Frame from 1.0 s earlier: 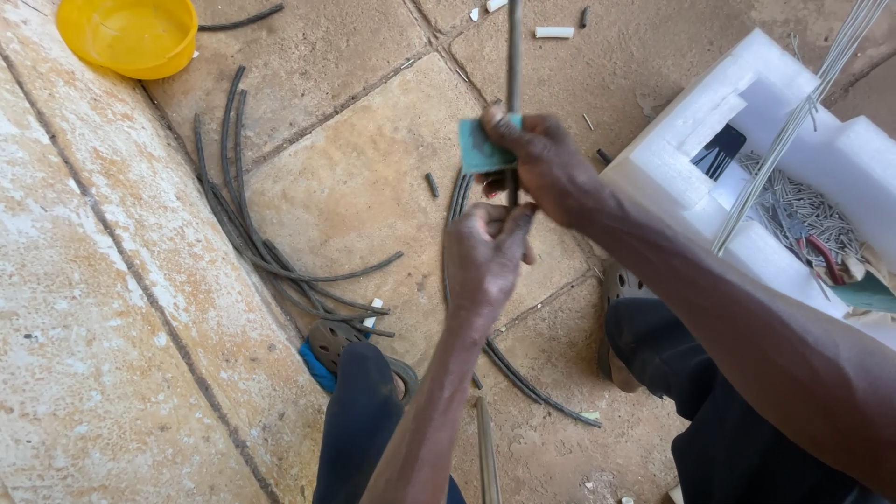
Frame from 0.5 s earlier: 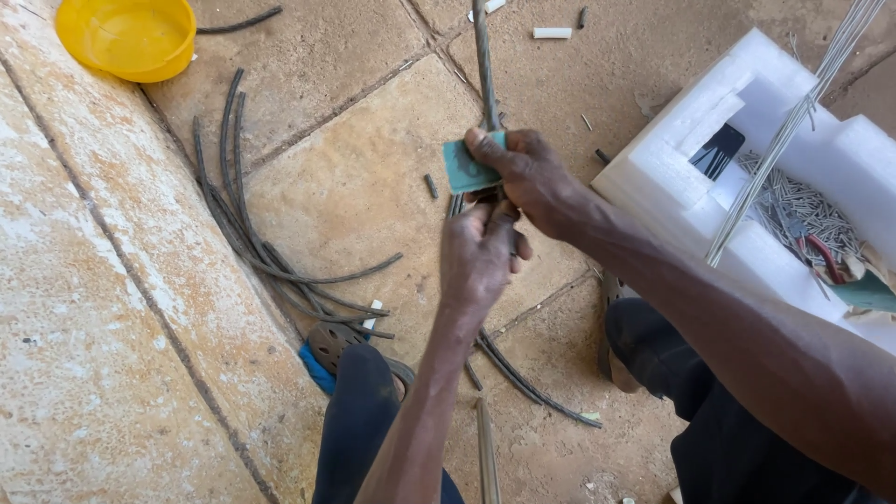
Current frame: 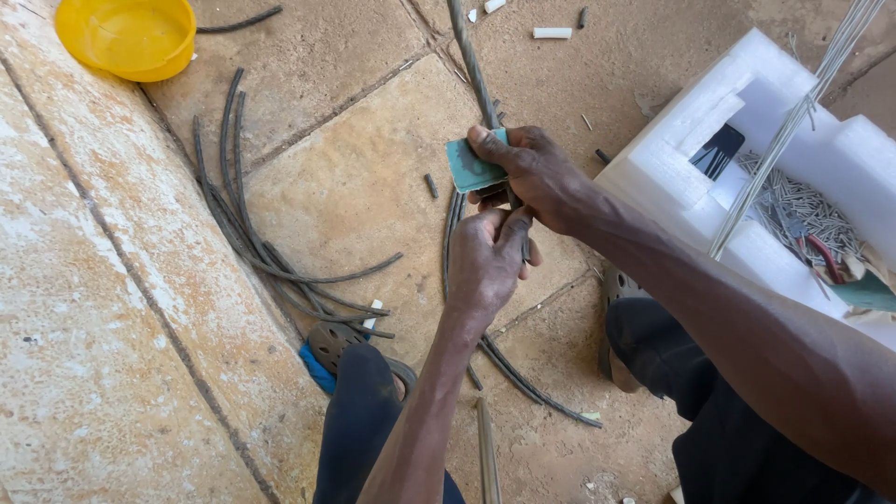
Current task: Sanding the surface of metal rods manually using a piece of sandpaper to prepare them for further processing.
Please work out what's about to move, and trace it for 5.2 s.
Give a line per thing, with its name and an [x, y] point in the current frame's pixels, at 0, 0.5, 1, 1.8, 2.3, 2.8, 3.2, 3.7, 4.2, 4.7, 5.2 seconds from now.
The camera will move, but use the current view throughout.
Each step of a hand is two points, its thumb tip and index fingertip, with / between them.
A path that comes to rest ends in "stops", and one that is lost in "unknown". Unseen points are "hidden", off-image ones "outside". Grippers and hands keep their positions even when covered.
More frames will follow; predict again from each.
long dark flexible rod: [473, 70] [483, 67] [470, 69] [493, 68] [490, 74] [483, 80] [357, 162] [348, 164] [321, 174] [280, 189] [277, 203]
green sandpaper piece: [476, 161] [467, 170] [466, 175] [483, 156] [480, 163] [477, 170] [428, 297] [429, 304] [425, 312] [420, 329] [424, 339]
left hand: [527, 210]/[538, 236] [506, 200]/[515, 224] [507, 202]/[521, 226] [534, 215]/[547, 237] [522, 211]/[535, 233] [450, 188]/[467, 211] [374, 178]/[395, 184] [357, 173]/[381, 180] [330, 168]/[364, 190] [273, 193]/[315, 197] [254, 194]/[292, 194]
right hand: [470, 131]/[470, 167] [469, 142]/[469, 179] [460, 148]/[463, 183] [480, 124]/[475, 165] [478, 132]/[475, 170] [465, 143]/[465, 175] [411, 280]/[429, 294] [409, 292]/[434, 296] [413, 303]/[428, 310] [399, 318]/[422, 323] [399, 332]/[428, 328]

